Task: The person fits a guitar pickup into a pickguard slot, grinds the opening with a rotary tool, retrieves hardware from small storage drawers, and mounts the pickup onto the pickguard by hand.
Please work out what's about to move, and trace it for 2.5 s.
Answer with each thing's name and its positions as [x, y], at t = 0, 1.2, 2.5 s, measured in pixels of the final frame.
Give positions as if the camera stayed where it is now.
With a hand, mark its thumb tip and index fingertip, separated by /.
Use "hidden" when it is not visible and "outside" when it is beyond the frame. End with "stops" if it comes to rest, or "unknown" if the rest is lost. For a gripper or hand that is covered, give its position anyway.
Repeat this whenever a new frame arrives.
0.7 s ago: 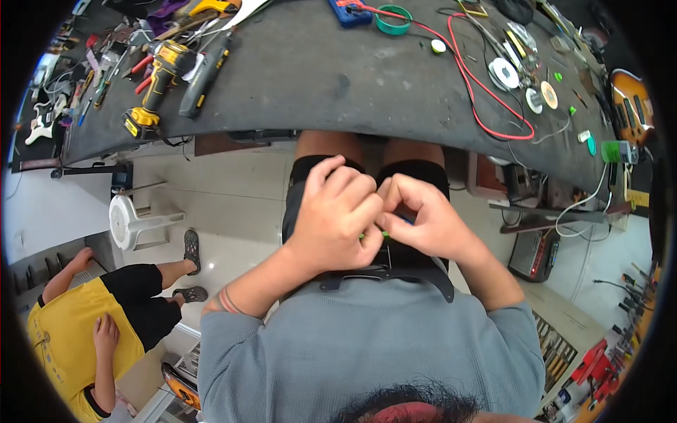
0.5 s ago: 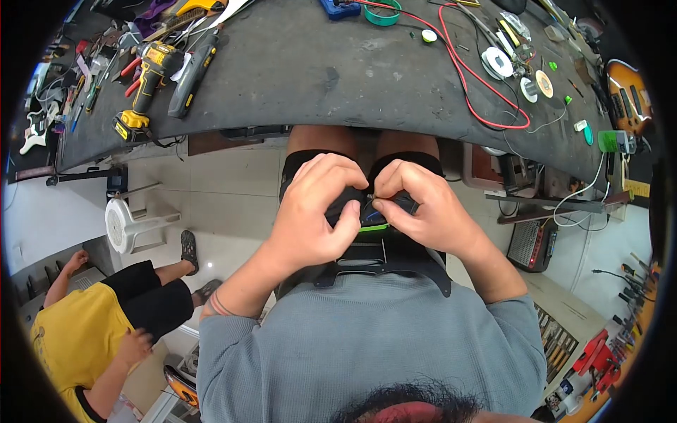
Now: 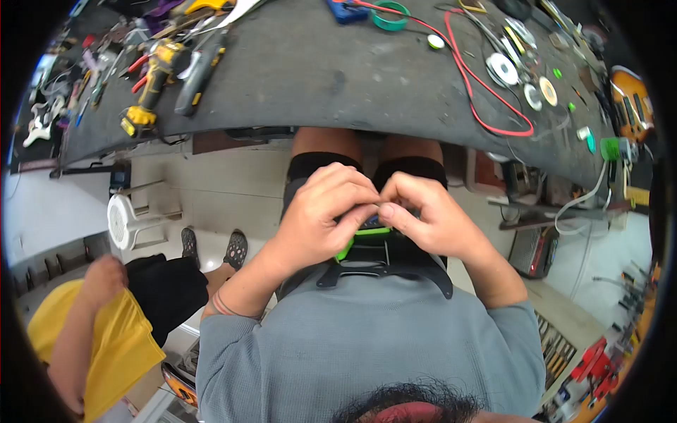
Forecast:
small metal hardware piece: [379, 203] [359, 198] [370, 190]
left hand: [373, 209]/[372, 201] [350, 196]/[351, 197] [356, 209]/[351, 202]
right hand: [384, 212]/[391, 208] [365, 203]/[372, 216] [381, 187]/[378, 178]

